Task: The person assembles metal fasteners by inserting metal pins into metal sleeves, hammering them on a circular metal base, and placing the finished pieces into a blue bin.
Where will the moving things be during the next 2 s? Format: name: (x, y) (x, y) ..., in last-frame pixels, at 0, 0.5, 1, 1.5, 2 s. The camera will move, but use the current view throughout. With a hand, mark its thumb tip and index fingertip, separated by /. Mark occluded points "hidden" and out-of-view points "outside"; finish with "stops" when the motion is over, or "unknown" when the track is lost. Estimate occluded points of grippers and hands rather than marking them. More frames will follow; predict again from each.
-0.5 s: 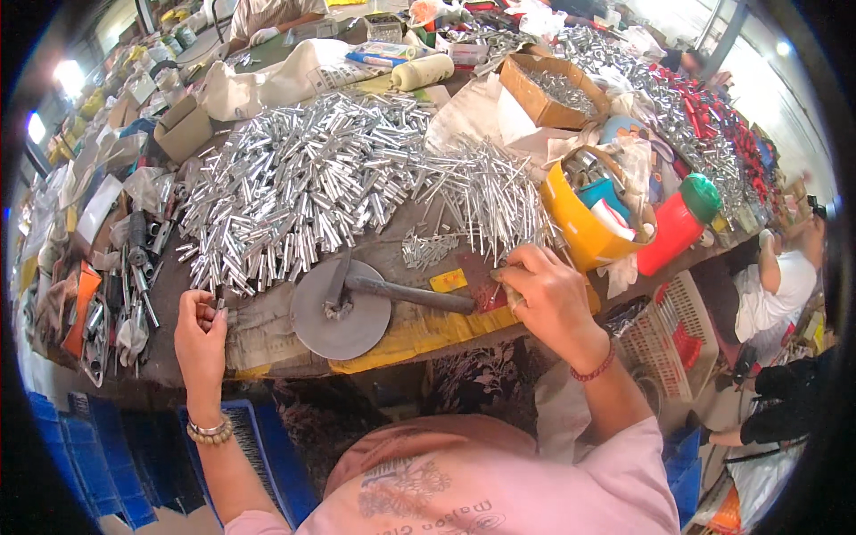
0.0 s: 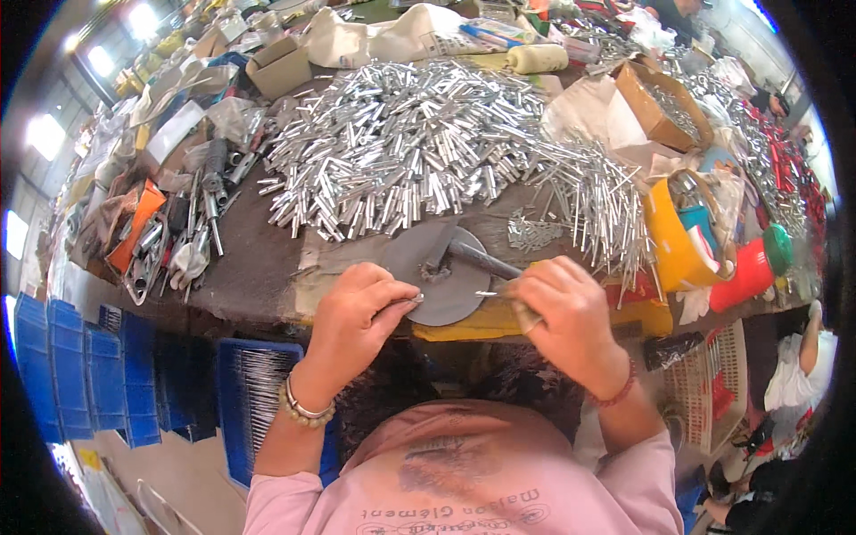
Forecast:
thin metal pin: (495, 294) (441, 299) (439, 302) (459, 302) (460, 300)
right hand: (521, 298)/(516, 291) (471, 310)/(466, 302) (468, 315)/(468, 313) (537, 250)/(532, 243) (531, 247)/(529, 237)

